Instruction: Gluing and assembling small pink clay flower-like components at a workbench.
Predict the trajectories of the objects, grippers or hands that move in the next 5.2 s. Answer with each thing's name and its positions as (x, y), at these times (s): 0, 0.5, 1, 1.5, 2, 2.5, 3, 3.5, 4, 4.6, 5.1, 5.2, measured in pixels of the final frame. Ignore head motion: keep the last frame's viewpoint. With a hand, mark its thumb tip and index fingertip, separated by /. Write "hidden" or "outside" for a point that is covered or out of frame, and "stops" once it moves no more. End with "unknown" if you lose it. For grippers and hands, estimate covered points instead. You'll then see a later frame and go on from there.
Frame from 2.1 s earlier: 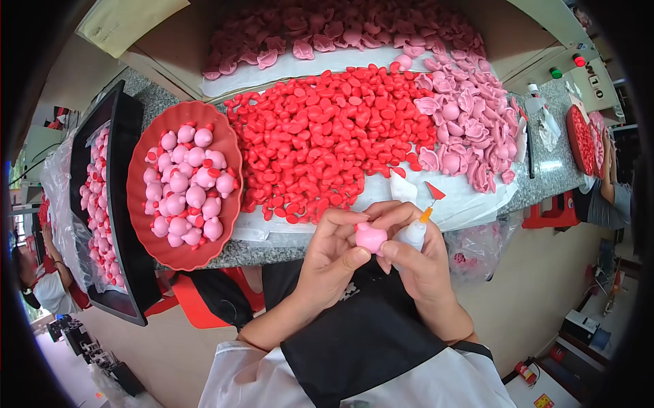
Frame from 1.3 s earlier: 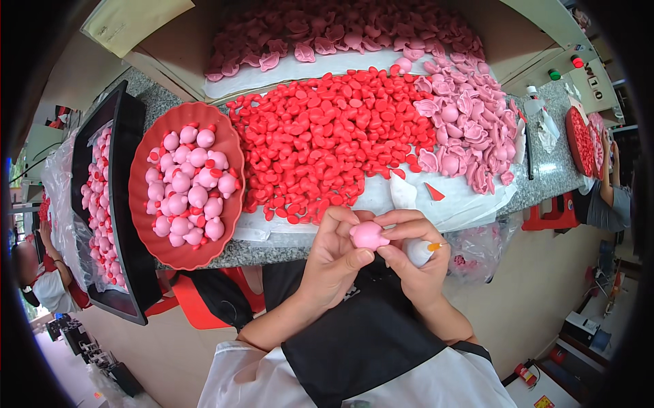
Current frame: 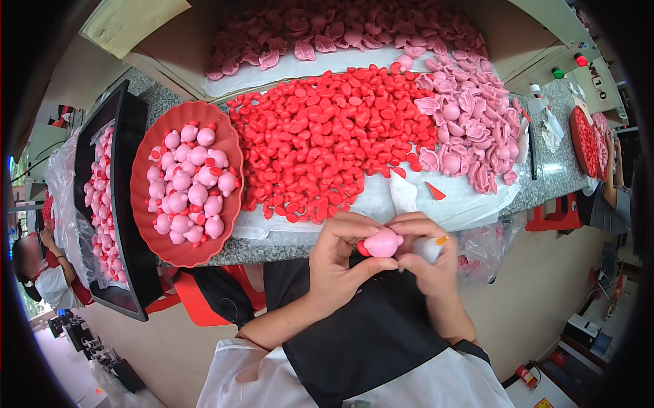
pink toy body with red feet: (381, 244) (385, 235) (388, 230) (381, 232) (387, 234) (407, 227) (416, 209) (420, 198) (473, 185) (489, 173) (460, 168) (458, 170)
glue bottle with orange nozzle: (428, 248) (422, 246) (422, 247) (415, 243) (437, 242) (478, 214) (475, 209) (449, 202) (509, 177) (555, 112) (530, 159) (499, 168)
small red triangular scraper: (435, 191) (435, 191) (435, 191) (435, 191) (435, 191) (435, 191) (444, 200) (451, 191) (455, 184) (451, 188) stops
left hand: (391, 267)/(374, 233) (368, 237)/(374, 223) (370, 226)/(374, 210) (367, 220)/(377, 203) (392, 250)/(379, 219) (408, 244)/(404, 216) (424, 223)/(418, 196) (428, 209)/(425, 190) (478, 195)/(476, 178) (496, 186)/(493, 167) (468, 179)/(463, 162) (465, 181)/(461, 164)
right hand: (398, 261)/(396, 230) (391, 250)/(402, 232) (381, 247)/(394, 215) (378, 250)/(390, 216) (400, 250)/(404, 224) (459, 204)/(464, 192) (457, 200)/(460, 196) (434, 195)/(437, 191) (503, 175)/(508, 164) (549, 110)/(556, 113) (513, 152)/(516, 148) (488, 165)/(492, 157)

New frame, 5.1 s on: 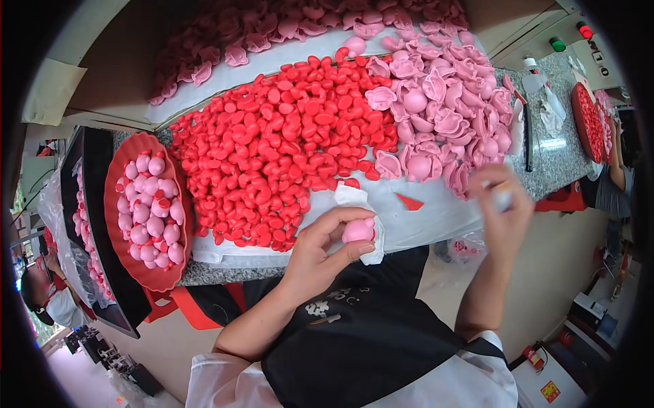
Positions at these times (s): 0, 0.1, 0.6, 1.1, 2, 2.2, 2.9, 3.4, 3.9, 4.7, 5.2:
pink toy body with red feet: (359, 231) (360, 231) (370, 232) (372, 231) (394, 232) (396, 232) (392, 234) (388, 230) (388, 221) (380, 228) (396, 225)
glue bottle with orange nozzle: (502, 199) (441, 218) (427, 219) (415, 232) (434, 232) (436, 231) (434, 232) (452, 229) (441, 242) (428, 234) (431, 232)
small red triangular scraper: (410, 202) (410, 202) (406, 200) (383, 221) (387, 223) (390, 223) (388, 222) (411, 221) (400, 237) (394, 223) (393, 221)
left hand: (370, 248)/(368, 218) (370, 248)/(368, 219) (378, 246)/(377, 219) (379, 245)/(379, 218) (399, 244)/(402, 218) (401, 245)/(404, 219) (399, 246)/(400, 220) (392, 245)/(395, 216) (398, 235)/(386, 209) (388, 235)/(383, 217) (397, 231)/(399, 214)
right hand: (472, 187)/(478, 178) (422, 211)/(428, 201) (420, 214)/(425, 202) (390, 226)/(396, 223) (412, 228)/(418, 222) (414, 228)/(421, 222) (409, 229)/(416, 224) (426, 228)/(433, 224) (415, 234)/(422, 229) (399, 230)/(406, 225) (410, 225)/(417, 221)

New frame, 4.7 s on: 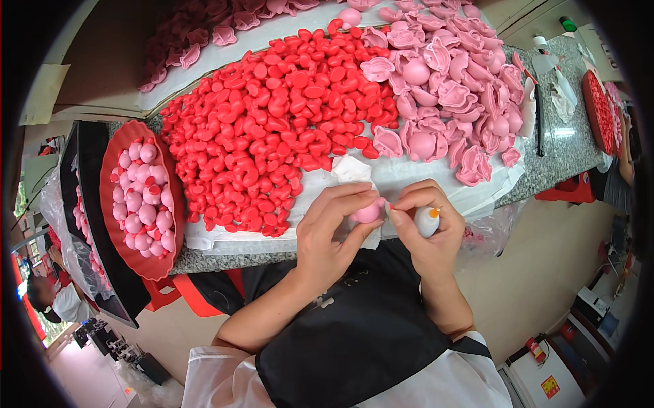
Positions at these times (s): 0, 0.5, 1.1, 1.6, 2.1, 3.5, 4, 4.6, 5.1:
pink toy body with red feet: (366, 211) (389, 208) (399, 209) (400, 210) (405, 219) (207, 378) (187, 386) (166, 350) (168, 364)
glue bottle with orange nozzle: (427, 220) (432, 218) (440, 218) (442, 219) (445, 229) (222, 372) outside (210, 390) (222, 407)
small red triangular scraper: (390, 206) (380, 204) (377, 206) (376, 205) (381, 205) hidden (410, 182) stops
left hand: (377, 220)/(369, 197) (390, 215)/(392, 194) (402, 216)/(403, 195) (403, 216)/(404, 196) (409, 223)/(408, 204) (222, 393)/(170, 333) (191, 396)/(162, 357) (164, 354)/(147, 337) (160, 372)/(150, 344)
right hand: (390, 214)/(399, 207) (406, 208)/(415, 204) (418, 207)/(427, 202) (421, 209)/(429, 203) (423, 218)/(432, 214) (190, 365)/(197, 354) (202, 397)/(176, 383) (188, 352)/(169, 356) (185, 374)/(180, 367)

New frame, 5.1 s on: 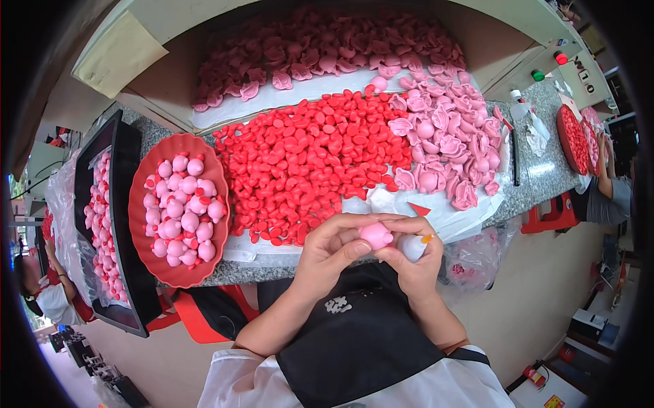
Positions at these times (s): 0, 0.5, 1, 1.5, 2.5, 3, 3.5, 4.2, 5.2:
pink toy body with red feet: (376, 236) (377, 238) (369, 237) (396, 241) (532, 127) (532, 128) (516, 111) (508, 116) (508, 116)
glue bottle with orange nozzle: (413, 246) (434, 234) (587, 296) hidden (589, 125) (585, 128) (576, 106) (550, 195) (311, 220)
left hand: (365, 247)/(372, 221) (394, 259)/(389, 229) (568, 306)/(572, 279) (586, 372)/(616, 308) (576, 187)/(555, 165) (546, 190)/(525, 169) (547, 188)/(522, 167) (217, 50)/(220, 46) (234, 254)/(233, 233)
right hand: (376, 250)/(390, 229) (410, 239)/(407, 231) (580, 316)/(586, 283) unknown

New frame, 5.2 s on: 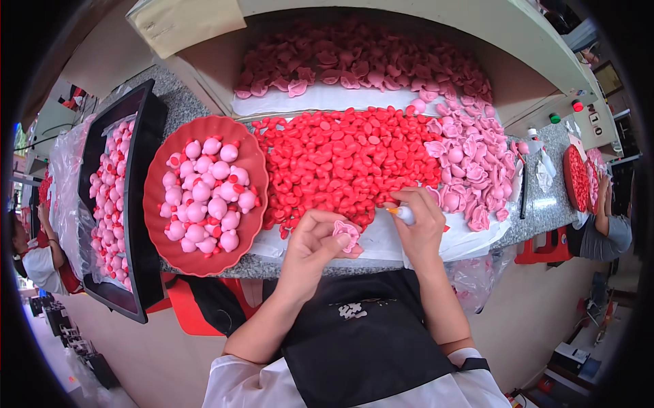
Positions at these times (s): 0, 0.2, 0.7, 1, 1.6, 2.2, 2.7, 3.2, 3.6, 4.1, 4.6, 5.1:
glue bottle with orange nozzle: (405, 214) (412, 232) (401, 252) (409, 246) (402, 255) (407, 251) (409, 245) (431, 243) (447, 233) (436, 242) (485, 243) (448, 270)
pink half shell: (346, 236) (336, 236) (361, 240) (366, 237) (367, 247) (375, 245) (378, 241) (399, 241) (418, 238) (407, 232) (399, 238) (400, 240)
red feet piece: hidden (383, 209) (376, 242) (383, 237) (379, 245) (388, 245) (388, 240) (410, 241) (428, 237) (413, 243) (397, 251) (396, 253)
left hand: (344, 236)/(341, 216) (335, 237)/(333, 218) (365, 249)/(360, 228) (368, 247)/(367, 226) (364, 255)/(367, 238) (372, 247)/(375, 237) (374, 242)/(376, 237) (398, 239)/(401, 235) (411, 243)/(414, 223) (400, 250)/(404, 216) (381, 241)/(404, 224) (384, 242)/(405, 226)
right hand: (395, 211)/(401, 198) (389, 222)/(394, 212) (372, 252)/(379, 233) (381, 244)/(384, 228) (375, 251)/(380, 236) (377, 254)/(381, 240) (381, 248)/(385, 239) (401, 249)/(405, 236) (425, 242)/(423, 233) (424, 249)/(426, 225) (495, 255)/(493, 232) (421, 292)/(461, 262)

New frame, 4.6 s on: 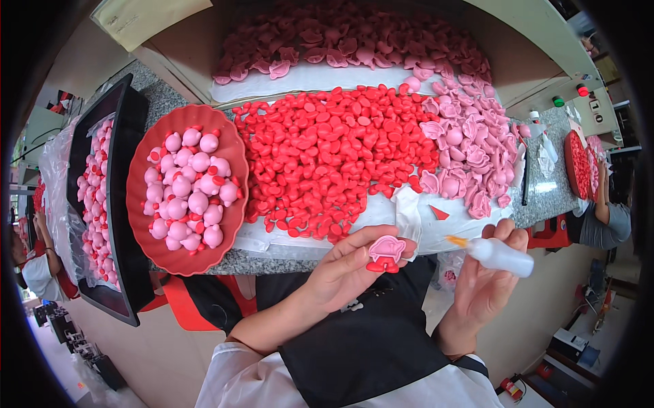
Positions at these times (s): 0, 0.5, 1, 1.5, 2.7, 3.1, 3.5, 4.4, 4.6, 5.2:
glue bottle with orange nozzle: (499, 256) (450, 295) (429, 297) (426, 299) (421, 301) (418, 302) (420, 299) (433, 286) (435, 283) (441, 282)
pink half shell: (386, 248) (388, 249) (386, 249) (383, 249) (386, 251) (389, 247) (390, 247) (395, 240) stops
red feet piece: (383, 265) (383, 266) (380, 265) (376, 264) (378, 266) (381, 263) (382, 262) (394, 254) stops
right hand: (512, 276)/(509, 241) (413, 321)/(467, 286) (395, 325)/(440, 292) (392, 325)/(436, 294) (390, 326)/(434, 299) (386, 319)/(426, 300) (388, 317)/(429, 298) (401, 301)/(441, 285) (403, 299)/(444, 283) (407, 296)/(450, 279)

